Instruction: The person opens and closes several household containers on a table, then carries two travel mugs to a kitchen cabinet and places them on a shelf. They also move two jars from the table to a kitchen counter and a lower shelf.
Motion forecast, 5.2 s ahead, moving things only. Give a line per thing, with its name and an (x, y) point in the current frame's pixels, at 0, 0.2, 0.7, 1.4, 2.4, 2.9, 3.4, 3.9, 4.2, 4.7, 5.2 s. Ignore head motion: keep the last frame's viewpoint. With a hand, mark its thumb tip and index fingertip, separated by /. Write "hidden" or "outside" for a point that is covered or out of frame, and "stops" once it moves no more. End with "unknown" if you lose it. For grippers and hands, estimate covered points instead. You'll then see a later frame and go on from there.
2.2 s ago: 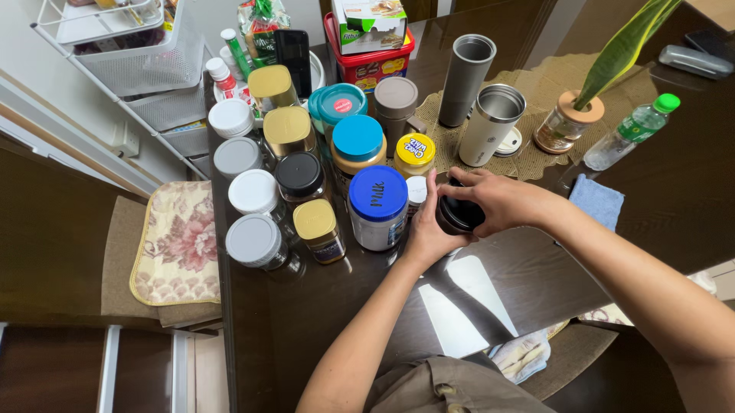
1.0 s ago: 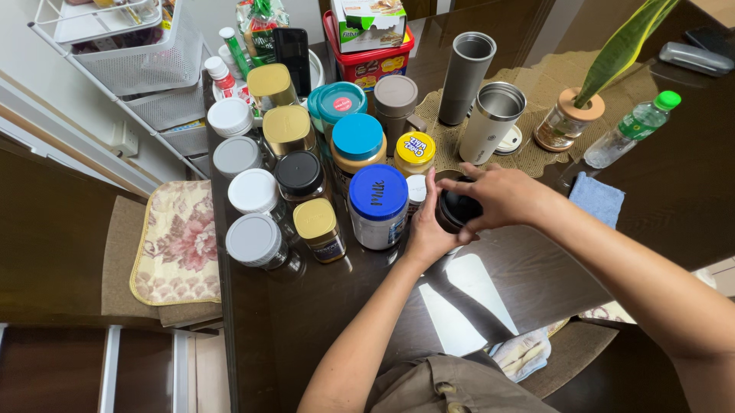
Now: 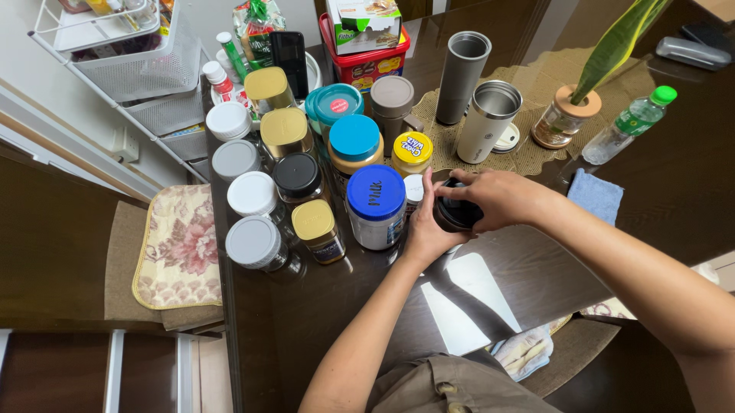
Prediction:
dark green travel mug: (450, 225) (451, 225) (452, 225) (453, 224) (451, 222) (452, 221) (450, 221) (451, 221) (453, 222) (445, 214) (441, 210)
black mug lid: (458, 206) (459, 205) (462, 207) (463, 205) (459, 200) (460, 202) (460, 201) (459, 201) (463, 203) (461, 194) (448, 192)
right hand: (479, 235)/(432, 187) (453, 227)/(452, 175) (482, 239)/(437, 190) (480, 237)/(433, 185) (449, 222)/(452, 175) (480, 233)/(432, 182) (462, 230)/(438, 176) (445, 214)/(453, 169) (486, 234)/(439, 188) (456, 219)/(453, 164) (437, 222)/(423, 189)

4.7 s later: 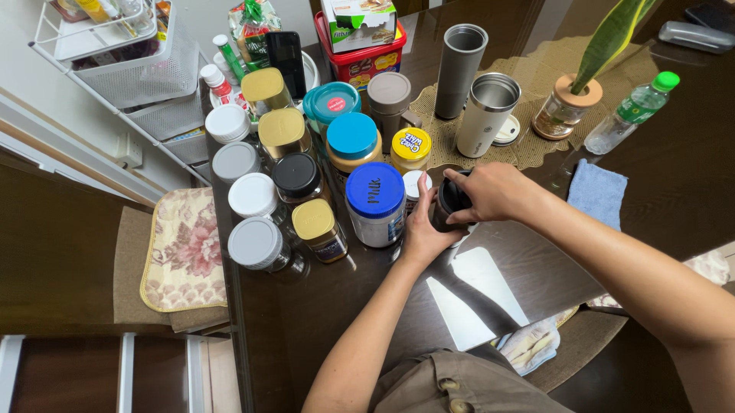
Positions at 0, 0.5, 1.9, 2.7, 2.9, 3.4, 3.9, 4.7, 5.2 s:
dark green travel mug: (443, 218) (443, 216) (444, 194) (452, 189) (452, 192) (446, 188) (451, 177) (434, 117) (442, 105)
black mug lid: (458, 197) (448, 197) (452, 182) (452, 185) (453, 187) (448, 185) (463, 163) (439, 109) (433, 111)
left hand: (467, 232)/(420, 170) (466, 230)/(421, 172) (468, 221)/(425, 171) (465, 228)/(425, 172) (465, 228)/(424, 170) (464, 228)/(423, 176) (457, 241)/(429, 199) (449, 256)/(428, 217) (446, 251)/(425, 212)
right hand: (455, 223)/(450, 169) (436, 226)/(421, 194) (428, 213)/(423, 189) (432, 223)/(424, 197) (434, 227)/(424, 200) (428, 234)/(417, 197) (457, 220)/(433, 169) (438, 168)/(422, 124) (476, 129)/(493, 93)

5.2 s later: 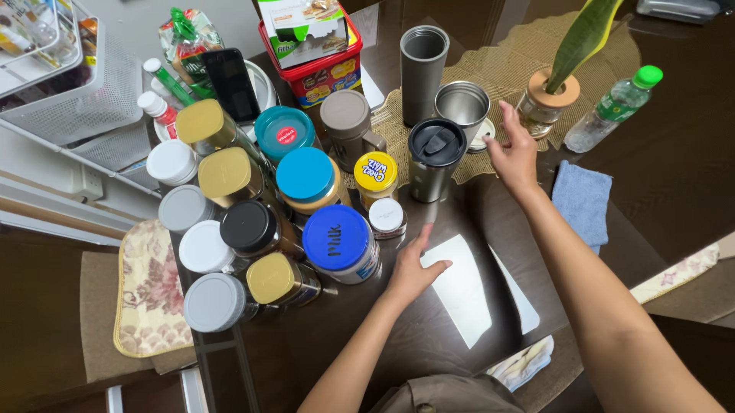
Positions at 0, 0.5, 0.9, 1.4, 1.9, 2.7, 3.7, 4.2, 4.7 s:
cream travel mug: (461, 112) (471, 134) (471, 179) (444, 220) (435, 219) (434, 209) (437, 216) (430, 227) (429, 229)
cream mug lid: (483, 134) (483, 134) (483, 134) (483, 134) (465, 132) (464, 195) (481, 172) (435, 215) (428, 213)
left hand: (449, 264)/(429, 222) (444, 262)/(423, 220) (450, 256)/(413, 195) (459, 247)/(413, 178) (452, 244)/(417, 177) (448, 241)/(415, 167) (454, 242)/(414, 171) (452, 241)/(420, 171) (459, 238)/(418, 171)
right hand: (485, 137)/(504, 100) (483, 139)/(483, 138) (492, 189)/(487, 187) (458, 240)/(451, 225) (454, 166)/(456, 140) (455, 215)/(453, 207) (471, 194)/(482, 147) (444, 232)/(465, 164) (455, 237)/(453, 195)

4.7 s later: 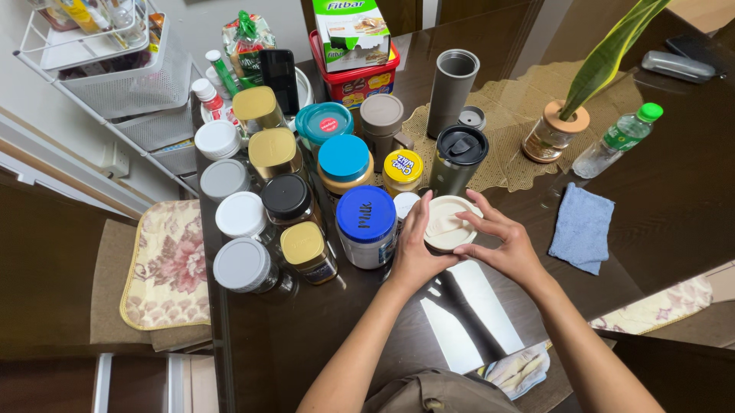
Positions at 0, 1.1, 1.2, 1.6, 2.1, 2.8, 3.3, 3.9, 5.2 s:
right hand: (460, 255)/(460, 215) (472, 253)/(427, 212) (474, 252)/(423, 212) (473, 255)/(421, 217) (456, 249)/(429, 203) (463, 249)/(430, 208) (463, 261)/(429, 203) (455, 236)/(446, 196) (435, 234)/(439, 190)

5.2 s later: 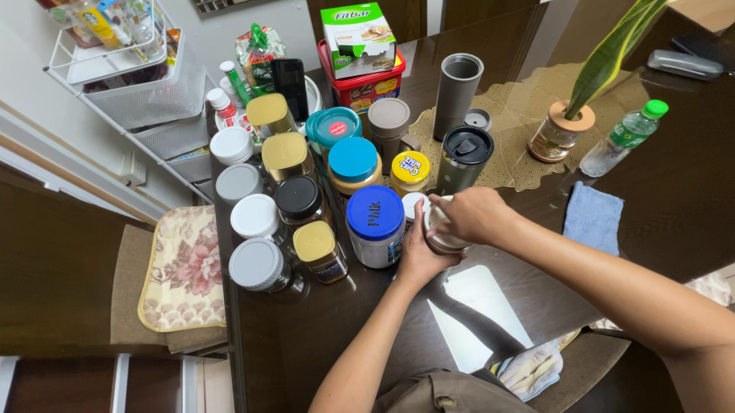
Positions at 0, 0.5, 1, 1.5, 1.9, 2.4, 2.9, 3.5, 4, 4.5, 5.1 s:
cream travel mug: (442, 243) (441, 248) (442, 249) (436, 250) (434, 246) (436, 239) (443, 239) (444, 238) (446, 237) (458, 229) (482, 199)
cream mug lid: (446, 224) (444, 227) (446, 230) (442, 232) (439, 229) (440, 220) (447, 224) (448, 224) (450, 223) (464, 214) (496, 172)
left hand: (464, 258)/(416, 198) (463, 261)/(419, 201) (465, 262)/(418, 202) (461, 262)/(418, 203) (454, 262)/(423, 204) (453, 249)/(419, 206) (463, 263)/(433, 200) (466, 261)/(423, 194) (466, 257)/(420, 192) (468, 241)/(424, 203) (470, 259)/(452, 211)
right hand: (430, 236)/(430, 193) (448, 253)/(429, 206) (469, 256)/(414, 231) (452, 266)/(415, 217) (430, 264)/(413, 234) (420, 252)/(415, 215) (439, 262)/(428, 230) (439, 258)/(427, 228) (437, 257)/(424, 224) (436, 246)/(430, 208) (487, 210)/(477, 167)

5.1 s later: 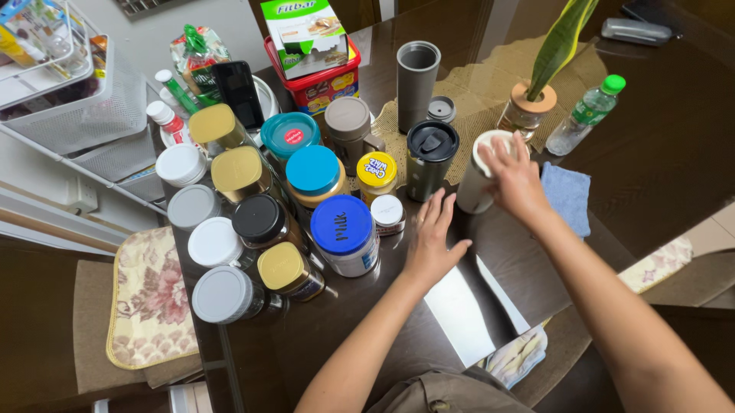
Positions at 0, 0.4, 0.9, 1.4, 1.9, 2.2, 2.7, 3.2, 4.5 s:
dark green travel mug: (428, 164) (452, 172) (470, 172) (471, 166) (463, 155) stops
black mug lid: (433, 141) (455, 159) (477, 159) (483, 150) (491, 137) stops
cream travel mug: (482, 180) (490, 157) (469, 128) (454, 124) (454, 117) stops
cream mug lid: (498, 151) (499, 129) (477, 108) (460, 99) stops
tall gray travel mug: (416, 86) (416, 86) (416, 86) (416, 86) (503, 42) (521, 69) (570, 133) (526, 174) (488, 154)
gray mug lid: (441, 109) (441, 109) (441, 109) (441, 109) (441, 109) (441, 109) (441, 109) (441, 109) (478, 76)
left hand: (468, 244)/(452, 194) (471, 223)/(467, 170) (487, 231)/(482, 185) (486, 231)/(485, 186) (485, 234)/(482, 189) (481, 235)/(480, 191) (481, 233)/(480, 180) (498, 234)/(491, 162) (495, 217)/(485, 155)
right hand: (489, 193)/(480, 148) (498, 165)/(475, 129) (483, 137)/(453, 115) (466, 127)/(434, 112) (480, 88)/(472, 72) (494, 100)/(491, 91) (525, 162)/(527, 156) (503, 217)/(497, 202) (471, 119)/(463, 104)

